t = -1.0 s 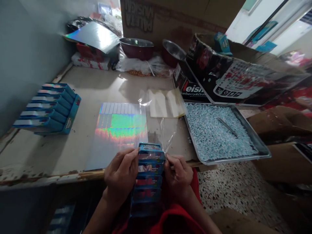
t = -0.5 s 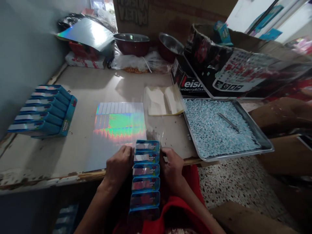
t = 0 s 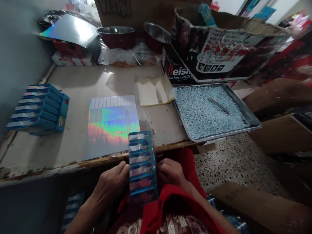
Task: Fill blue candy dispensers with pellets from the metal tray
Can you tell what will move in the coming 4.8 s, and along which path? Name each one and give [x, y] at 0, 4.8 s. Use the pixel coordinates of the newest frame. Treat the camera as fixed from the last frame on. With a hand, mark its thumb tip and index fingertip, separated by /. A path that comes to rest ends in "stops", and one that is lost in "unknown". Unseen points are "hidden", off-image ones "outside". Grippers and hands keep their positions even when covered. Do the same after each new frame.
right hand: [159, 168]/[164, 177] [155, 105]/[153, 98]

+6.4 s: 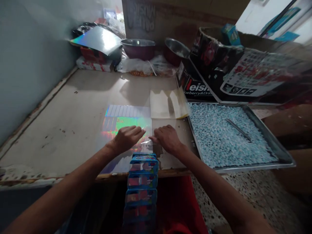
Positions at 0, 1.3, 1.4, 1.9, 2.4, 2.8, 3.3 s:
display pack of blue candy dispensers: [142, 192] [142, 192] [142, 192] [142, 192] [147, 206] [145, 202] [147, 179]
clear plastic bag: [148, 137] [147, 131] [144, 127] [140, 142] [146, 179] [146, 190] [147, 173]
left hand: [141, 132]/[141, 135] [127, 168]/[124, 171] [125, 164]/[123, 165] [125, 175]/[126, 175] [131, 199]/[129, 203] outside [145, 214]/[138, 191]
right hand: [151, 136]/[157, 135] [162, 172]/[160, 171] [162, 169]/[161, 167] [157, 179]/[155, 178] [169, 195]/[166, 195] outside [160, 213]/[162, 192]

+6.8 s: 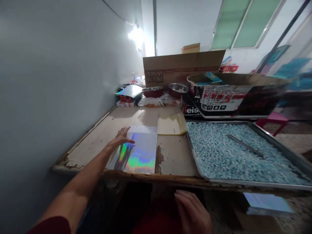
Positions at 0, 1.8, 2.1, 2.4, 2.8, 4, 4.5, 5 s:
holographic sticker sheet: [136, 148] outside [69, 224] outside outside stops
stack of yellowish plastic bags: [171, 125] [171, 125] [171, 125] [171, 125] [171, 125] [164, 111] outside outside
left hand: [134, 141]/[129, 127] outside outside unknown

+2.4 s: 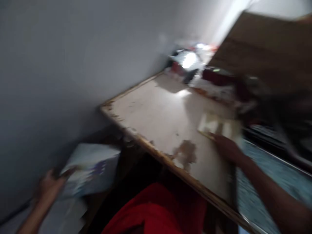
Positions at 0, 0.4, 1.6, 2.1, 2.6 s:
holographic sticker sheet: [94, 159] [89, 166] stops
stack of yellowish plastic bags: [219, 128] [219, 128] [234, 113] [94, 196] [29, 233]

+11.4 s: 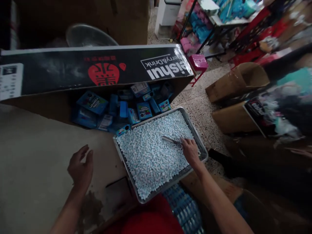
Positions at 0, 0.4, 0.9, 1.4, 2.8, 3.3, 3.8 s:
narrow metal scoop: [174, 141] [169, 140] [200, 150] [166, 145] [163, 142] [158, 149] [173, 149]
blue candy dispenser: [123, 131] [123, 131] [118, 128] [123, 143] [134, 144] [139, 147] [135, 150]
left hand: [92, 151]/[87, 145] [133, 148]/[137, 144] [115, 132]/[112, 124] [124, 146]/[126, 138] [131, 148]/[136, 139] [136, 151]/[144, 142] [131, 155]/[139, 145]
right hand: [184, 143]/[181, 139] [178, 143]/[178, 143] [208, 150]/[204, 148] [165, 145]/[163, 145] [172, 141]/[169, 140] [171, 145]/[164, 145] [177, 149]/[176, 150]

